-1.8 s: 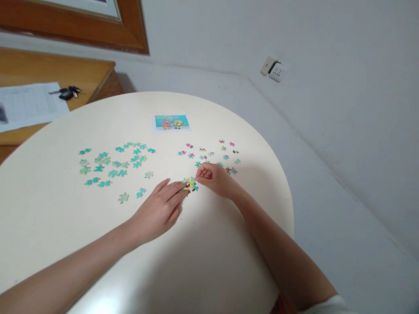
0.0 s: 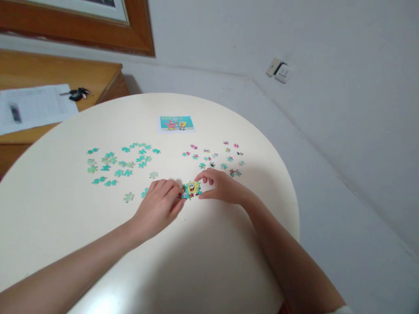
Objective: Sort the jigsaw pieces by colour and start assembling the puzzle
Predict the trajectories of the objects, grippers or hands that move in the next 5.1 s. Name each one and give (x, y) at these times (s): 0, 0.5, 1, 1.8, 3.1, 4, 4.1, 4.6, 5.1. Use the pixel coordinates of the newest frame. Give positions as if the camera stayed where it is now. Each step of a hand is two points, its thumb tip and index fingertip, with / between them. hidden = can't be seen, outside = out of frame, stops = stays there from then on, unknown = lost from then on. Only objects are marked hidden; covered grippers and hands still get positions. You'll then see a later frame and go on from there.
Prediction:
teal and reddish jigsaw piece: (232, 173) (232, 173) (232, 173) (232, 173) (232, 173) (232, 171) (232, 172) (231, 172) (220, 175)
right hand: (200, 197)/(196, 183) (198, 197)/(197, 187) (200, 182)/(201, 185) (201, 180)/(203, 185) (238, 153)/(234, 153) (231, 174)/(232, 172) (231, 174)/(232, 172) (231, 176)/(231, 173) (217, 176)/(216, 171)

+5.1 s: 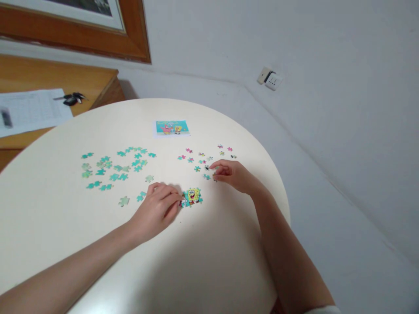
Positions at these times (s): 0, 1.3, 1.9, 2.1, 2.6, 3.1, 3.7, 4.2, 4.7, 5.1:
teal and reddish jigsaw piece: (215, 177) (181, 196) stops
left hand: (179, 200)/(183, 203) (176, 192)/(177, 198) (178, 195)/(174, 203) (185, 203)/(171, 206) (185, 205)/(172, 207) (184, 205)/(172, 207) (184, 204)/(172, 207) (185, 205)/(172, 207) (185, 204)/(173, 207) (179, 199)/(180, 204)
right hand: (212, 179)/(211, 174) (183, 197)/(173, 191) (183, 194)/(180, 195) (183, 196)/(179, 197) (184, 196)/(178, 197) (183, 196)/(179, 197) (184, 196)/(180, 195) (183, 195)/(180, 194) (184, 195)/(180, 189) (197, 176)/(194, 176)

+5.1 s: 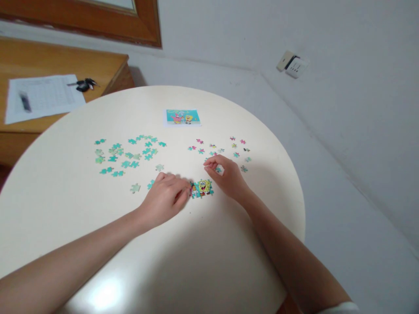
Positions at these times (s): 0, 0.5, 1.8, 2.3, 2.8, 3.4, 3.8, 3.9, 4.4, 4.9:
left hand: (188, 190)/(189, 195) (186, 188)/(192, 193) (187, 189)/(192, 193) (186, 189)/(192, 194) (185, 188)/(188, 196) (190, 191)/(190, 187) (193, 198)/(195, 184) stops
right hand: (207, 168)/(204, 168) (214, 163)/(210, 164) (232, 153)/(230, 153) (245, 150)/(241, 149) (242, 152)/(238, 151) (240, 155)/(236, 152) (241, 157)/(236, 156) (242, 157)/(236, 155) (251, 156)/(243, 154) (246, 158)/(241, 154)

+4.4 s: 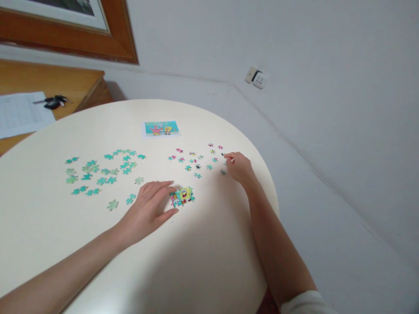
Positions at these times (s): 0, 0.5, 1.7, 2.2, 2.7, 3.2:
right hand: (229, 160)/(223, 158) (226, 162)/(221, 159) (220, 163)/(216, 161) (235, 159)/(230, 157) (228, 159)/(227, 154) (224, 158)/(225, 157)

